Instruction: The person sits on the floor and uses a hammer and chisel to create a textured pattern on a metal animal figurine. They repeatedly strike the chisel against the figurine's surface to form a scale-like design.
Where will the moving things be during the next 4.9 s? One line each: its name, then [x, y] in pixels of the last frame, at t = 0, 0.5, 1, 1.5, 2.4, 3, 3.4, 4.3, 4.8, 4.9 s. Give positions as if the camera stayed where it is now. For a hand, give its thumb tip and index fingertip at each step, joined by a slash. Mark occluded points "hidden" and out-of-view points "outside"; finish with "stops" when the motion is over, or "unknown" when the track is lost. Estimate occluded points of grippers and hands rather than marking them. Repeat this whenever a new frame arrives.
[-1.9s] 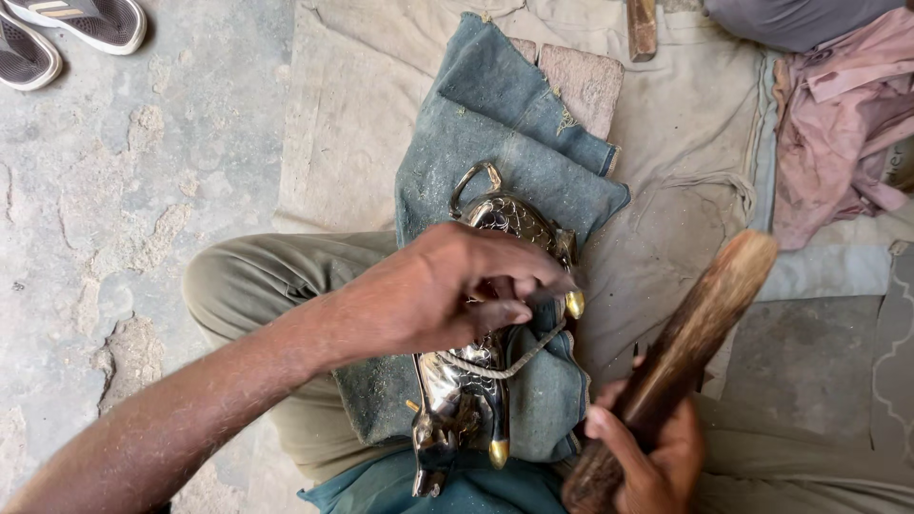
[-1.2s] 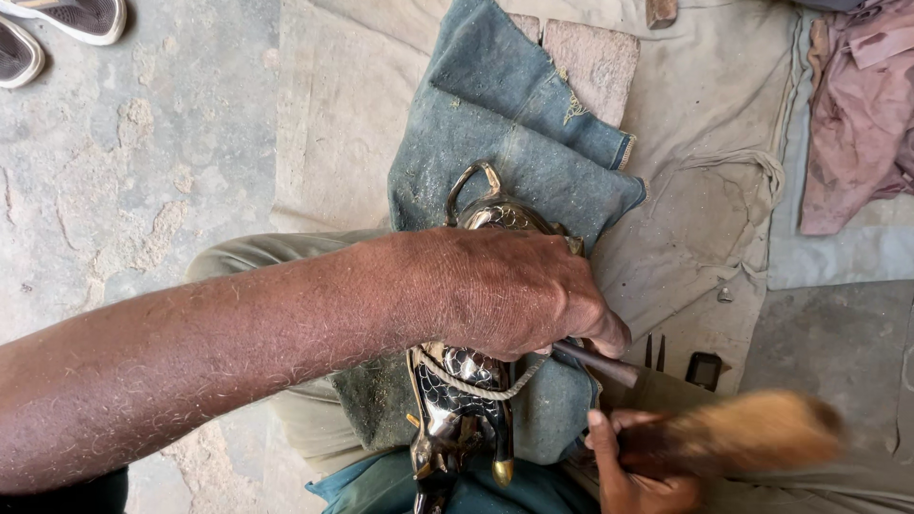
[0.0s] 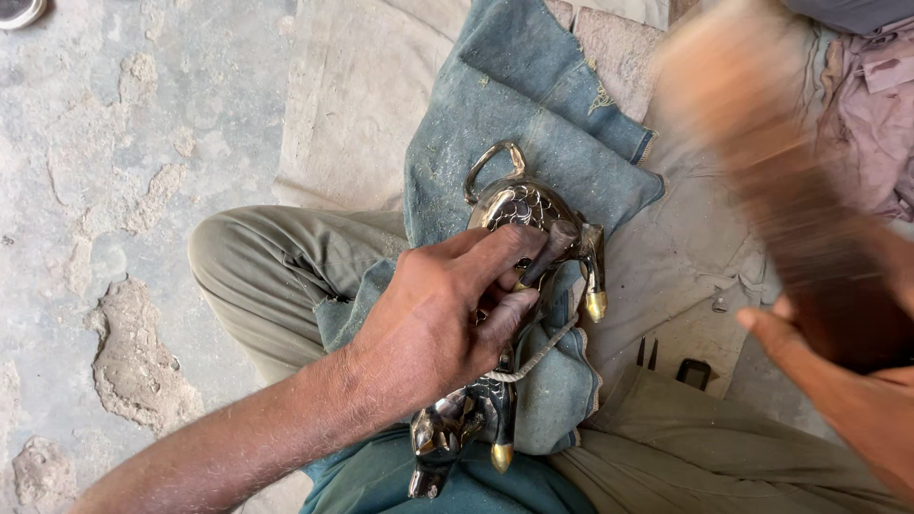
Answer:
wooden mallet stick: [793, 200] [904, 201] [807, 363] [765, 461] [806, 243] [663, 244] [730, 147] [729, 396] [795, 490] [702, 434]
small steel chisel: [544, 258] [539, 278] [609, 308] [613, 343] [583, 255] [514, 258] [507, 266] [621, 319] [623, 354] [619, 362]
left hand: [526, 302]/[548, 246] [522, 315]/[533, 273] [566, 278]/[629, 287] [584, 307]/[650, 338] [530, 271]/[591, 235] [518, 294]/[509, 242] [516, 305]/[497, 280] [594, 284]/[653, 292] [615, 322]/[645, 350] [605, 326]/[635, 354]
right hand: [755, 335]/[758, 263] [794, 340]/[807, 295] [672, 413]/[737, 354] [619, 413]/[655, 413] [739, 363]/[764, 292] [765, 292]/[744, 200] [708, 326]/[705, 225] [635, 434]/[672, 415] [629, 435]/[649, 441] [625, 430]/[645, 439]

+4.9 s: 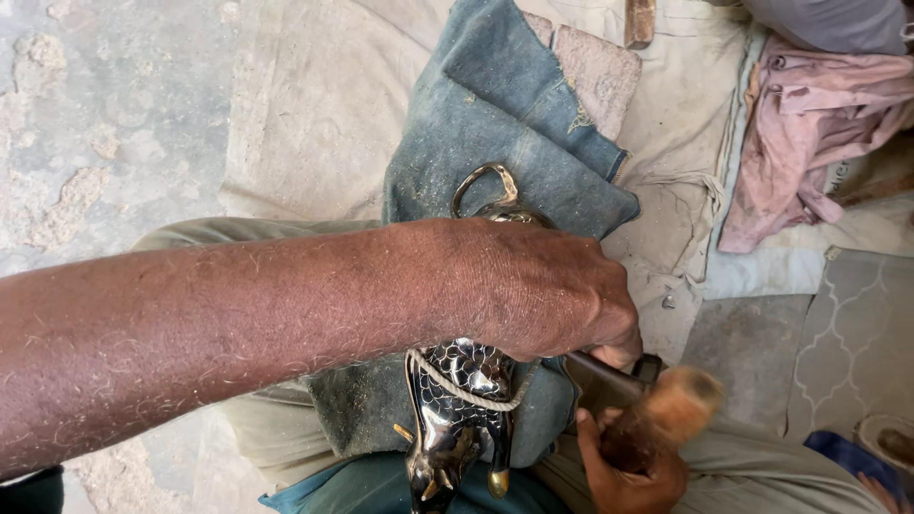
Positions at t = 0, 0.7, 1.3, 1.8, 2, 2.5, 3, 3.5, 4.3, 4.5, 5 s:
wooden mallet stick: [660, 420] [714, 419] [701, 460] [658, 398] [664, 381] [760, 394] [817, 264] [687, 228] [677, 351] [681, 349] [805, 283]
small steel chisel: [604, 371] [621, 353] [611, 369] [617, 348] [616, 334] [608, 290] [572, 260] [548, 252] [562, 272] [551, 263] [575, 257]
left hand: [591, 338]/[617, 362] [591, 329]/[627, 344] [580, 336]/[608, 353] [600, 323]/[637, 326] [582, 309]/[584, 312] [552, 264]/[620, 260] [525, 294]/[579, 238] [524, 286]/[552, 235] [521, 306]/[566, 251] [525, 301]/[563, 249] [533, 286]/[571, 236]
right hand: [592, 421]/[610, 428] [592, 421]/[632, 411] [581, 423]/[596, 433] [586, 426]/[605, 427] [593, 428]/[619, 421] [649, 405]/[689, 381] [713, 341]/[734, 271] [718, 308]/[736, 233] [622, 386]/[646, 343] [625, 392]/[648, 347] [703, 379]/[759, 303]

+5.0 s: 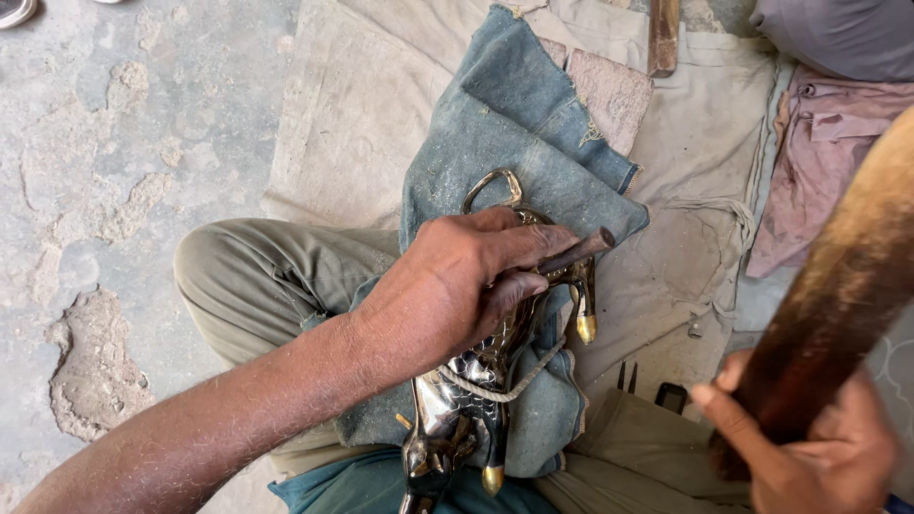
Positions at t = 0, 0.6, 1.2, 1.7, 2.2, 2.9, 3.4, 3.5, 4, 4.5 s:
wooden mallet stick: [825, 300] [775, 149] [643, 204] [627, 216] [648, 188] [676, 187] [812, 390] [783, 379] [681, 402] [691, 370]
small steel chisel: [574, 254] [560, 234] [506, 243] [493, 257] [501, 238] [545, 240] [599, 301] [612, 315] [611, 319] [618, 296]
left hand: [533, 281]/[570, 234] [527, 277]/[558, 225] [514, 277]/[501, 228] [511, 282]/[483, 271] [518, 276]/[500, 243] [534, 283]/[533, 235] [548, 268]/[613, 276] [558, 272]/[621, 287] [574, 286]/[640, 298] [565, 261]/[617, 268]
right hand: [717, 398]/[777, 320] [737, 285]/[764, 199] [730, 243]/[708, 157] [765, 272]/[721, 187] [782, 275]/[771, 175] [759, 267]/[774, 208] [700, 425]/[750, 370] [657, 451]/[703, 400] [633, 453]/[652, 446] [654, 444]/[674, 426]

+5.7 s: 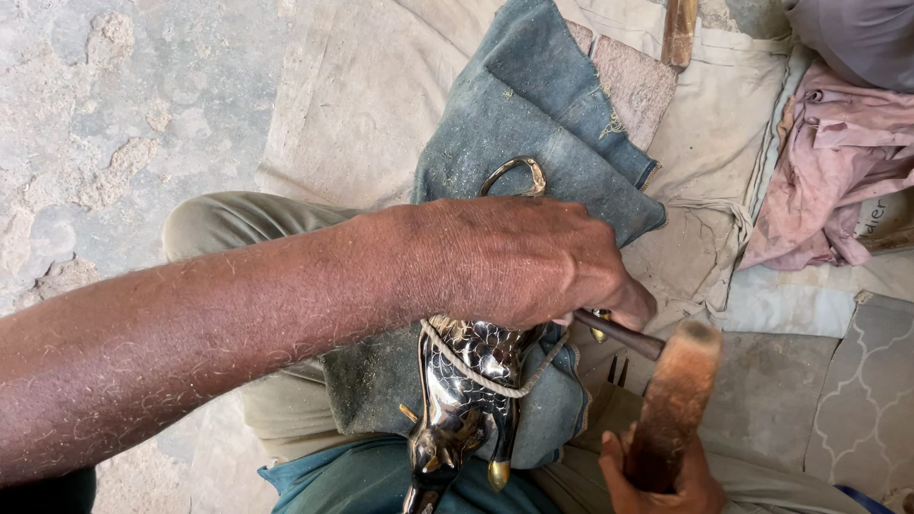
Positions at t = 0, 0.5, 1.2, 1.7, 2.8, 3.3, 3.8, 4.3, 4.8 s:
wooden mallet stick: [671, 407] [698, 375] [883, 224] [684, 195] [725, 349] [619, 440] [677, 444] [776, 451] [900, 343]
small steel chisel: [618, 333] [620, 311] [590, 249] [561, 229] [616, 281] [544, 184] [400, 291] [614, 263] [629, 289]
left hand: [597, 291]/[638, 319] [576, 266]/[647, 285] [553, 278]/[599, 223] [525, 276]/[562, 212] [562, 270]/[641, 253] [500, 281]/[525, 214] [423, 339]/[419, 302] [580, 287]/[624, 241] [553, 269]/[635, 264]
right hand: [617, 445]/[646, 436] [653, 433]/[681, 416] [768, 352]/[796, 329] [753, 273]/[758, 211] [692, 414]/[730, 388] [601, 491]/[624, 461] [569, 446]/[590, 421] [679, 476]/[726, 452] [732, 396]/[805, 364]

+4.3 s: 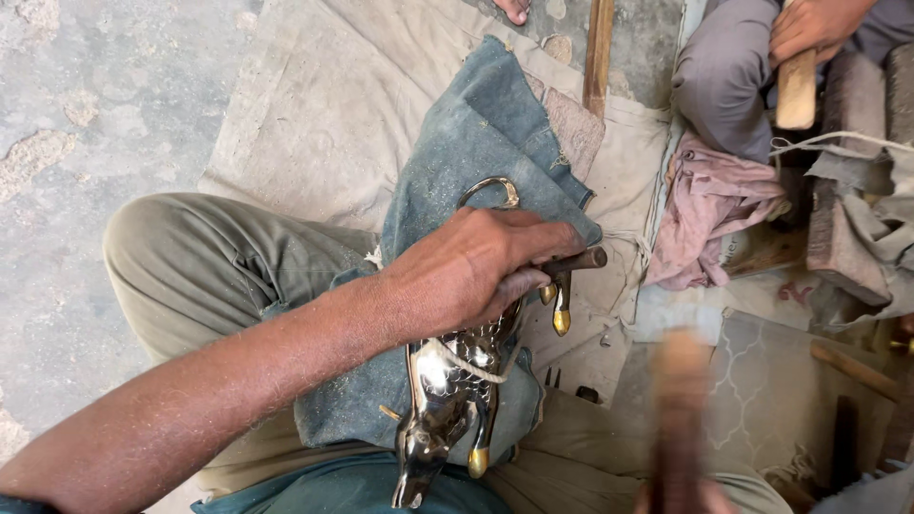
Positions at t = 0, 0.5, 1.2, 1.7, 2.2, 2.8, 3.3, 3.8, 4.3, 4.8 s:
wooden mallet stick: [680, 425] [755, 328] [676, 320] [655, 356] [524, 427] hidden hidden hidden [589, 434] [792, 389]
small steel chisel: [571, 263] [579, 287] [566, 266] [597, 281] [460, 379] hidden hidden hidden hidden [588, 245]
left hand: [545, 283]/[579, 245] [518, 271]/[583, 268] [529, 290]/[560, 250] [545, 266]/[592, 256] [475, 399]/[476, 360] [500, 510]/[517, 498] [530, 457]/[509, 465] outside/[504, 511] [524, 385]/[539, 367] [559, 279]/[612, 231]
right hand: [609, 457]/[644, 433] [650, 379]/[698, 348] [705, 388]/[725, 348] [635, 420]/[666, 392] [586, 459]/[595, 434] [540, 457]/[539, 372] [542, 446]/[542, 400] [562, 428]/[578, 398] [557, 434]/[581, 404] [685, 447]/[712, 432]

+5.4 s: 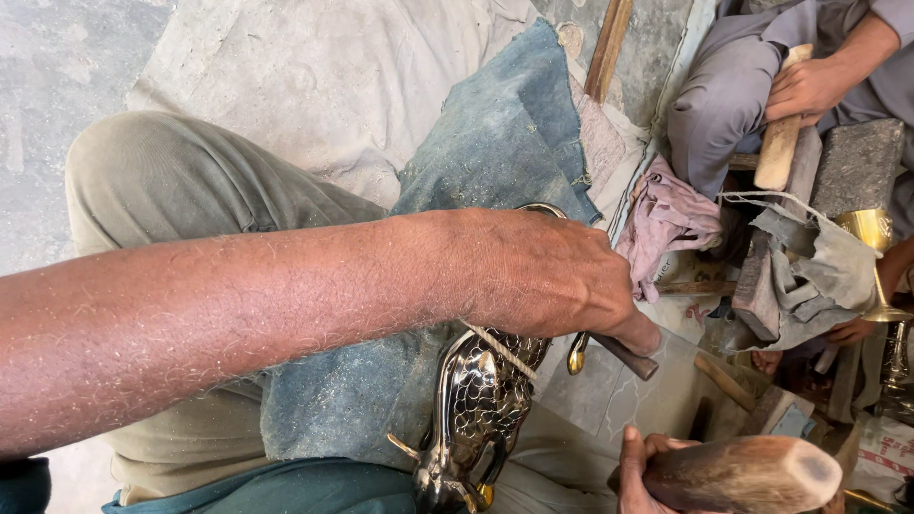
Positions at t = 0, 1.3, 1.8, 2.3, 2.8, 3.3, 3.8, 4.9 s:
wooden mallet stick: [740, 475] [784, 198] [737, 175] [720, 153] [625, 138] [877, 90] [870, 420] [835, 457]
small steel chisel: [624, 354] [563, 241] [537, 248] [487, 235] [492, 244] [529, 223] [599, 258] [600, 268]
left hand: [611, 320]/[662, 355] [551, 285]/[561, 226] [540, 291]/[532, 243] [517, 266]/[485, 253] [524, 274]/[486, 252] [541, 276]/[524, 221] [568, 302]/[609, 236] [571, 303]/[613, 251]
right hand: [633, 434]/[666, 437] [780, 315]/[826, 279] [775, 297]/[783, 225] [772, 255]/[783, 177] [751, 231]/[755, 157] [767, 240]/[773, 168] [809, 361]/[823, 350] [746, 399]/[773, 412]

